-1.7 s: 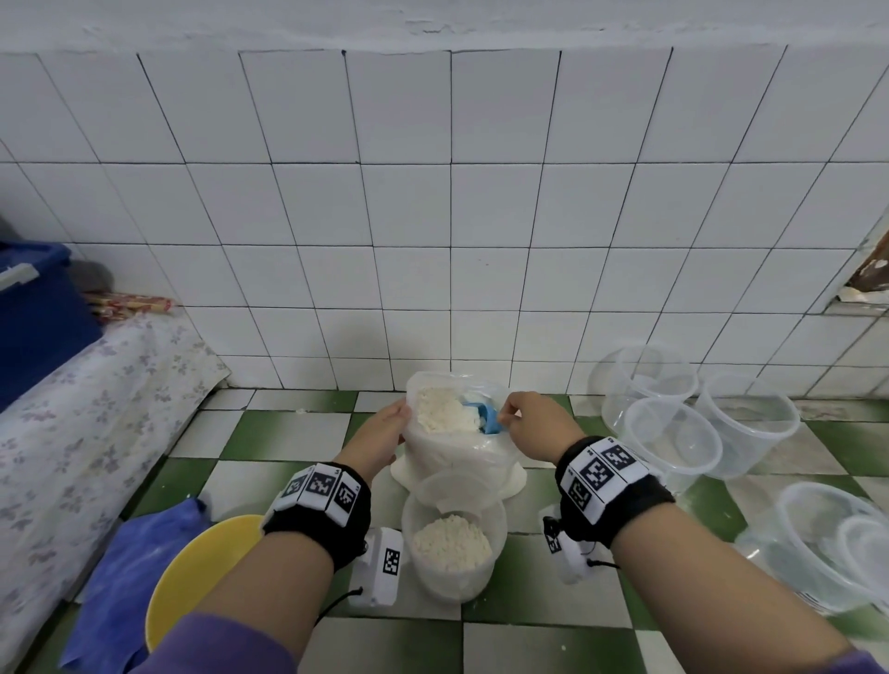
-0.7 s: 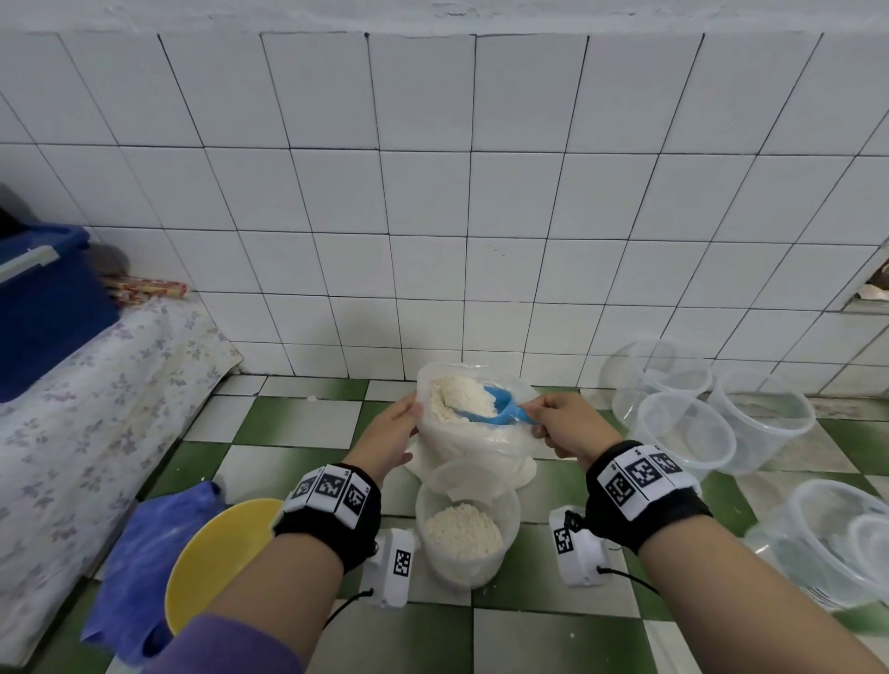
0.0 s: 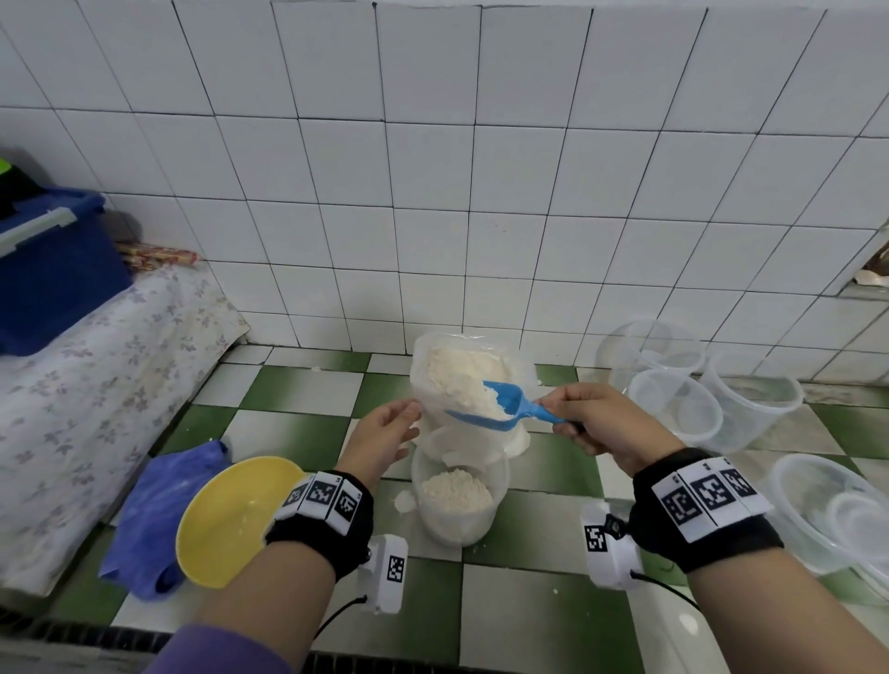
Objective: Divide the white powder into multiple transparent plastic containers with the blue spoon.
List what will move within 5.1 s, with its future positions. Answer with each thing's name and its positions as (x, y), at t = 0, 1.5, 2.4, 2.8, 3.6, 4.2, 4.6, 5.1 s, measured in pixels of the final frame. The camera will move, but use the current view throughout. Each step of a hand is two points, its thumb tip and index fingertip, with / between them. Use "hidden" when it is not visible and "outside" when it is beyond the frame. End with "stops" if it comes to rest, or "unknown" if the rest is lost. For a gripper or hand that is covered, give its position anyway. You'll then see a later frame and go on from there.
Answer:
blue plastic scoop: (507, 407) (478, 463) (515, 366) (493, 384) (494, 389) (494, 384) (508, 380) (511, 428)
left hand: (415, 408)/(418, 406) (426, 437)/(433, 437) (408, 373)/(417, 374) (421, 373)/(431, 375) (428, 376)/(434, 376) (423, 386)/(429, 383) (423, 402)/(417, 394) (410, 425)/(417, 430)
right hand: (548, 410)/(535, 419) (526, 454)/(504, 451) (556, 375)/(542, 366) (522, 385)/(519, 388) (514, 386)/(507, 403) (523, 378)/(518, 395) (546, 375)/(532, 389) (559, 418)/(545, 435)

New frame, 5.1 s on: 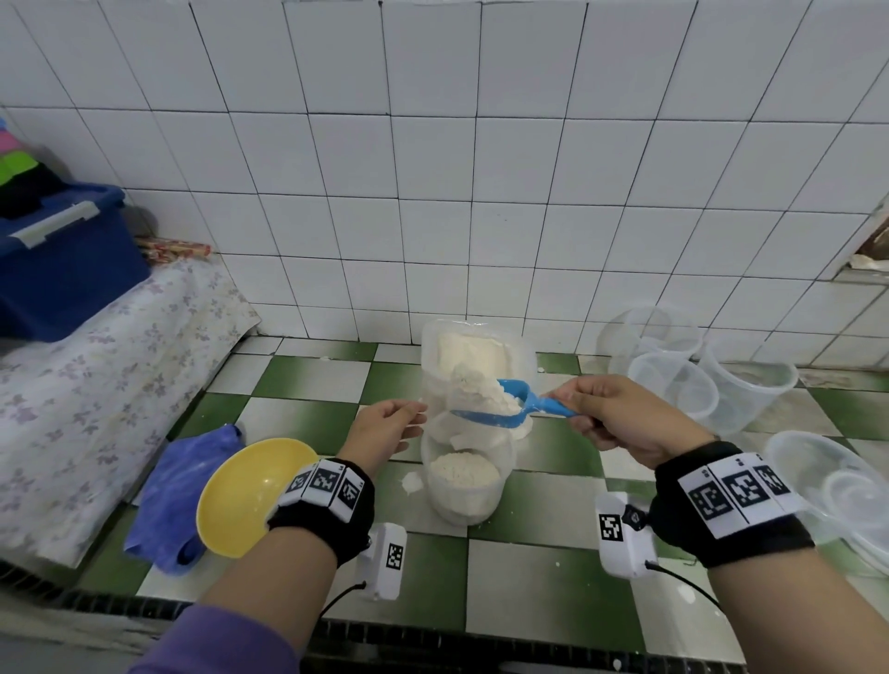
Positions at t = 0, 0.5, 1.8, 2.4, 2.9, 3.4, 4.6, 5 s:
blue plastic scoop: (513, 404) (493, 444) (484, 429) (506, 354) (507, 351) (493, 353) (493, 363) (506, 360)
left hand: (416, 405)/(423, 411) (430, 425)/(431, 420) (431, 420)/(431, 417) (411, 374)/(418, 386) (421, 345)/(431, 352) (426, 338)/(443, 344) (429, 355)/(446, 352) (425, 372)/(431, 358)
right hand: (558, 394)/(545, 411) (533, 431)/(529, 450) (528, 422)/(507, 422) (552, 352)/(546, 363) (532, 357)/(529, 349) (505, 357)/(510, 356) (521, 357)/(515, 374) (540, 356)/(528, 369)

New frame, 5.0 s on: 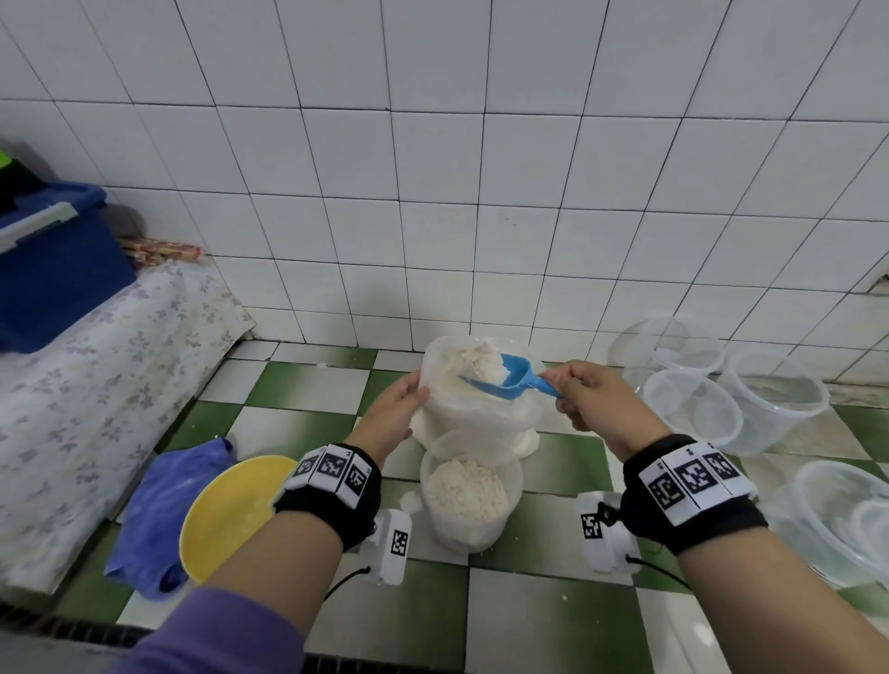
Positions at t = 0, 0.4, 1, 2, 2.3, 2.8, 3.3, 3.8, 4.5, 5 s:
blue plastic scoop: (513, 379) (521, 410) (507, 464) (501, 436) (509, 405) (522, 368) (504, 380) (490, 385) (497, 382) (516, 382)
left hand: (426, 390)/(432, 373) (430, 403)/(430, 381) (432, 432)/(435, 431) (424, 431)/(431, 439) (418, 416)/(424, 425) (415, 379)/(428, 385) (424, 369)/(437, 385) (427, 367)/(440, 387) (433, 369)/(441, 389) (435, 391)/(437, 406)
right hand: (550, 377)/(536, 390) (572, 403)/(560, 422) (538, 463)/(534, 469) (548, 450)/(534, 445) (554, 417)/(543, 414) (547, 379)/(544, 368) (519, 384)/(524, 385) (494, 389)/(511, 406) (519, 377)/(522, 398) (550, 375)/(545, 397)

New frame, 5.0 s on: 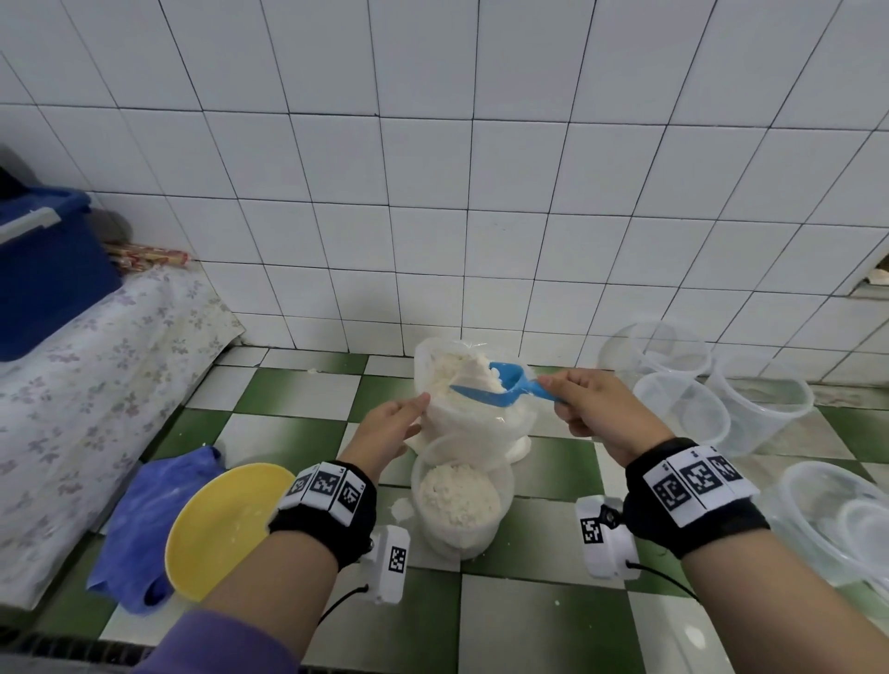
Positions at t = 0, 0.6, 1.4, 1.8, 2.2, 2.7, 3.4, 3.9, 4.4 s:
blue plastic scoop: (507, 386) (503, 464) (482, 464) (475, 465) (486, 488) (481, 498) (515, 375) (499, 391) (483, 399)
left hand: (426, 396)/(428, 411) (418, 431)/(434, 440) (426, 453)/(432, 444) (426, 451)/(431, 444) (427, 452)/(432, 444) (425, 452)/(430, 445) (401, 403)/(409, 407) (424, 379)/(430, 388) (430, 390)/(444, 393)
right hand: (541, 379)/(536, 401) (544, 455)/(543, 476) (510, 474)/(498, 460) (508, 473)/(495, 464) (521, 481)/(505, 481) (514, 482)/(501, 492) (542, 371)/(540, 382) (510, 389)/(518, 391) (496, 395)/(508, 415)

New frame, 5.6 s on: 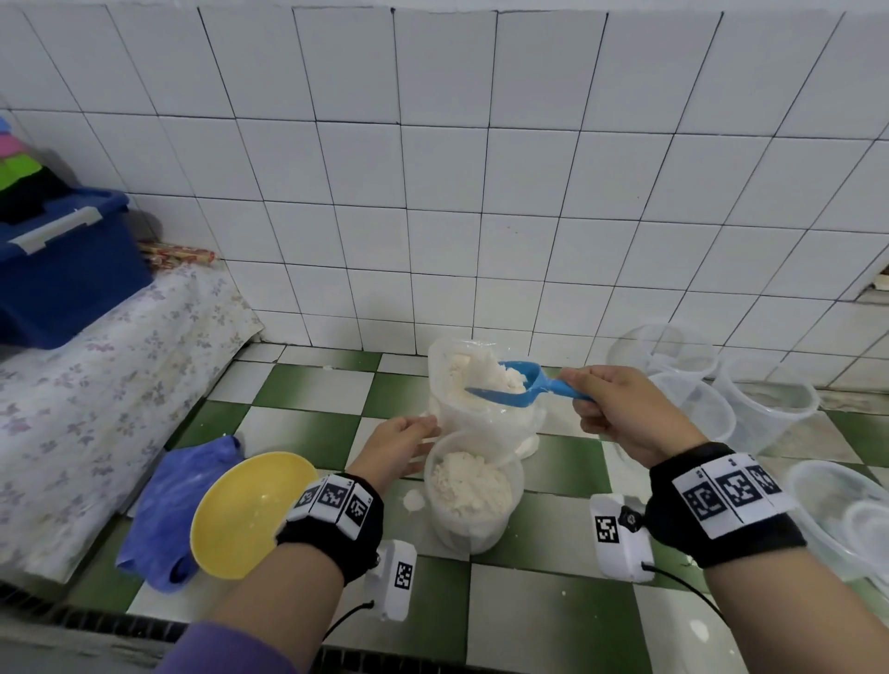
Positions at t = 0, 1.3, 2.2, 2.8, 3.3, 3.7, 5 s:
blue plastic scoop: (522, 385) (486, 466) (493, 470) (500, 467) (510, 380) (503, 390) (505, 400)
clear plastic container: (472, 491) (472, 491) (472, 491) (472, 491) (472, 491) (474, 492) (674, 517)
left hand: (435, 420)/(436, 429) (424, 433)/(439, 449) (422, 431)/(437, 450) (421, 432)/(436, 449) (438, 441)/(437, 445) (437, 449)/(435, 446) (595, 478)/(589, 485)
right hand: (564, 374)/(551, 394) (516, 476)/(503, 470) (523, 462)/(515, 474) (540, 466)/(524, 472) (563, 386)/(546, 392) (524, 389)/(524, 405) (742, 520)/(743, 523)

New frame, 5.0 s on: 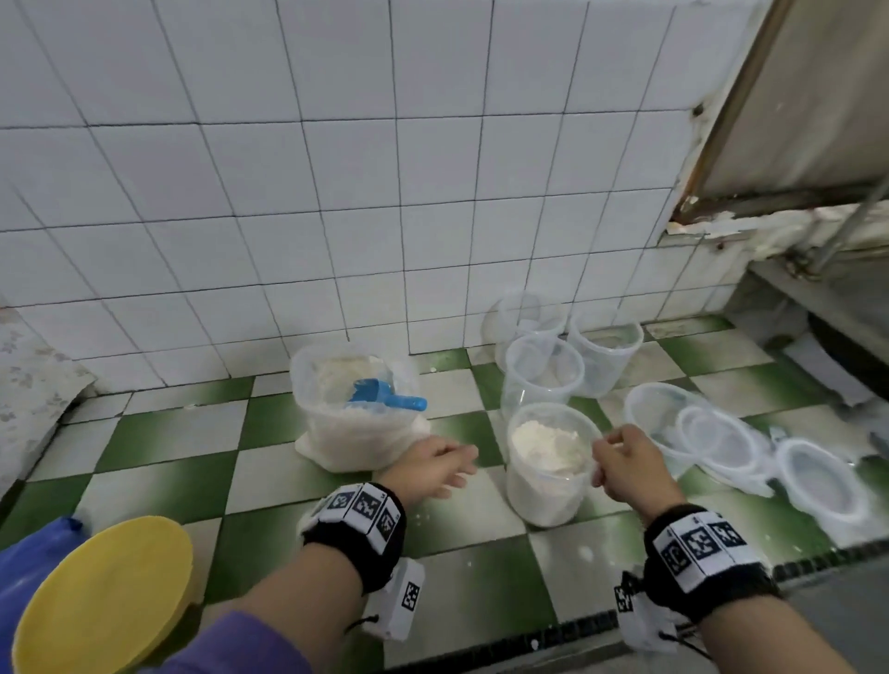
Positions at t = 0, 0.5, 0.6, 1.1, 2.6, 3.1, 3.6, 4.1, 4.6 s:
clear plastic container: (551, 463) (588, 446) (591, 445) (592, 443) (579, 433) stops
clear plastic container: (663, 424) (663, 424) (663, 424) (679, 426) (343, 516) (365, 511) stops
left hand: (475, 449)/(474, 456) (559, 436)/(548, 426) (560, 434)/(548, 423) (559, 431)/(555, 419) (295, 481)/(288, 495) (318, 462)/(314, 477) (311, 395)/(311, 413) (290, 425)/(288, 437) (297, 403)/(300, 407)
right hand: (599, 450)/(601, 452) (650, 445)/(658, 467) (682, 443)/(690, 467) (734, 441)/(739, 439) (363, 463)/(371, 472) (417, 414)/(429, 447) (413, 390)/(422, 403) (434, 410)/(425, 408) (424, 402)/(412, 395)

